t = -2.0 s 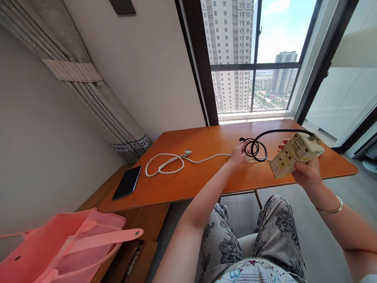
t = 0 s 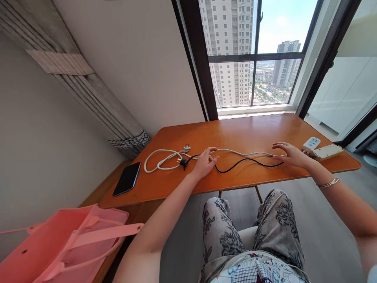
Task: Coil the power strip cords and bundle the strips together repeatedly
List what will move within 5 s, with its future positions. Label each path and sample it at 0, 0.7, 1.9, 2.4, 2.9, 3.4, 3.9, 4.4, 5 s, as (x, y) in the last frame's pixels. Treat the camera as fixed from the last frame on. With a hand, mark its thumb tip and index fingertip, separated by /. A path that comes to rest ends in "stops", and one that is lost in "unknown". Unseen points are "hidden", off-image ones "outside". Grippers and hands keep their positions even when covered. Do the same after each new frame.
cream power strip with black cord: (328, 152) (328, 152) (281, 153) (281, 153) (280, 154) (280, 154) (280, 157) stops
white power strip with white cord: (311, 145) (311, 145) (261, 147) (255, 149) (257, 152) stops
left hand: (217, 157)/(217, 150) (222, 163)/(218, 151) (232, 146)/(240, 139) (240, 159)/(238, 147) (222, 148)/(222, 141) (199, 139)/(196, 147) (211, 138)/(203, 146) (231, 147)/(228, 146) (210, 131)/(212, 140)
right hand: (274, 157)/(271, 149) (239, 159)/(239, 158) outside/(260, 22) outside/(278, 13) (311, 0)/(294, 23) (307, 2)/(291, 24) (287, 4)/(276, 29) (285, 1)/(276, 29) (303, 20)/(294, 37)

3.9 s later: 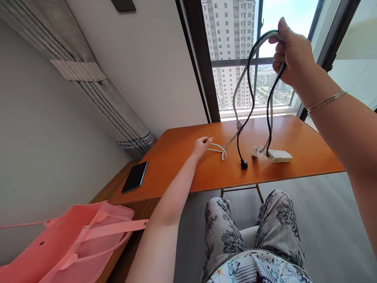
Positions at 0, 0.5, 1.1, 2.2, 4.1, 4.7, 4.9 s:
cream power strip with black cord: (280, 156) (279, 157) (279, 158) (279, 157) (254, 158) stops
white power strip with white cord: (259, 152) (258, 152) (258, 152) (259, 152) hidden (239, 145) hidden
left hand: (213, 139)/(206, 146) (232, 148)/(229, 147) (213, 133)/(214, 141) (193, 137)/(190, 136) (244, 143)/(243, 145) (244, 148)/(241, 143) (245, 150)/(243, 145)
right hand: (281, 18)/(271, 40) (279, 16)/(271, 40) (296, 31)/(288, 46) (288, 25)/(278, 44) unknown

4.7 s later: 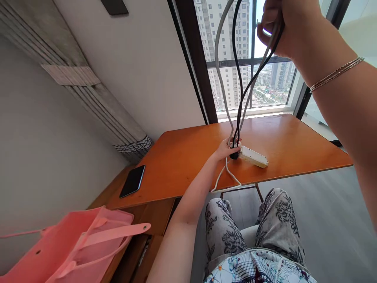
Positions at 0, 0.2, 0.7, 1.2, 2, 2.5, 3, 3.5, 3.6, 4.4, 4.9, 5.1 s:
cream power strip with black cord: (254, 157) (254, 158) (247, 161) (249, 163) (249, 169) (243, 173) (229, 176) (239, 173) (244, 176) (245, 178) (243, 182) (241, 183)
white power strip with white cord: (237, 145) hidden hidden hidden hidden hidden (233, 159) hidden hidden hidden hidden hidden
left hand: (242, 148)/(239, 143) (243, 150)/(241, 145) (237, 146)/(236, 147) (237, 151)/(238, 145) (237, 150)/(235, 151) (231, 153)/(230, 155) (216, 133)/(216, 141) (225, 132)/(239, 148) (218, 135)/(243, 149) (253, 152)/(247, 156) (252, 156)/(242, 159) (249, 156)/(241, 161)
right hand: outside outside (281, 14)/(282, 17) unknown

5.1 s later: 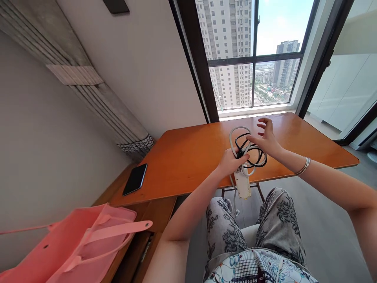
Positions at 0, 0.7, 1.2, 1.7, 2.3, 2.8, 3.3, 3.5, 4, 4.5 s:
cream power strip with black cord: (242, 182) (241, 180) (242, 178) (242, 179) (249, 174) (247, 176) (249, 175) (249, 179) (246, 183) (245, 179)
left hand: (250, 155)/(242, 160) (244, 156)/(240, 157) (243, 150)/(239, 138) (249, 148)/(248, 151) (241, 135)/(240, 143) (244, 140)/(245, 142) (245, 141)/(244, 147) (248, 136)/(243, 148) (233, 115)/(238, 128) (234, 114)/(237, 118)
right hand: (246, 135)/(251, 127) (247, 148)/(247, 139) (245, 141)/(247, 132) (241, 134)/(246, 125) (241, 143)/(243, 137) (243, 139)/(242, 138) (245, 136)/(247, 132) (240, 143)/(239, 138) (236, 165)/(225, 137) (226, 153)/(222, 141)

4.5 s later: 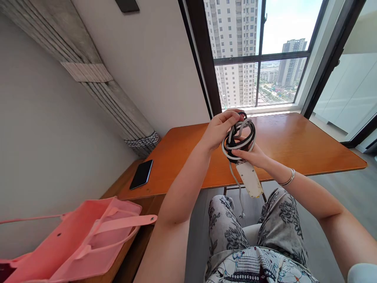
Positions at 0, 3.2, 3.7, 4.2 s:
cream power strip with black cord: (250, 178) hidden (183, 159) (181, 159)
right hand: (231, 152)/(227, 139) (242, 150)/(240, 148) (244, 150)/(242, 148) (243, 151)/(241, 151)

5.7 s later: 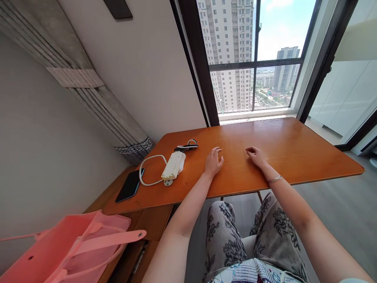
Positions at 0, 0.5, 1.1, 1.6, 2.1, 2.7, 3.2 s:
left hand: (221, 157)/(222, 150) (222, 158)/(223, 154) (221, 159)/(223, 157) stops
right hand: (247, 152)/(245, 150) (246, 154)/(244, 153) (245, 157)/(243, 156) stops

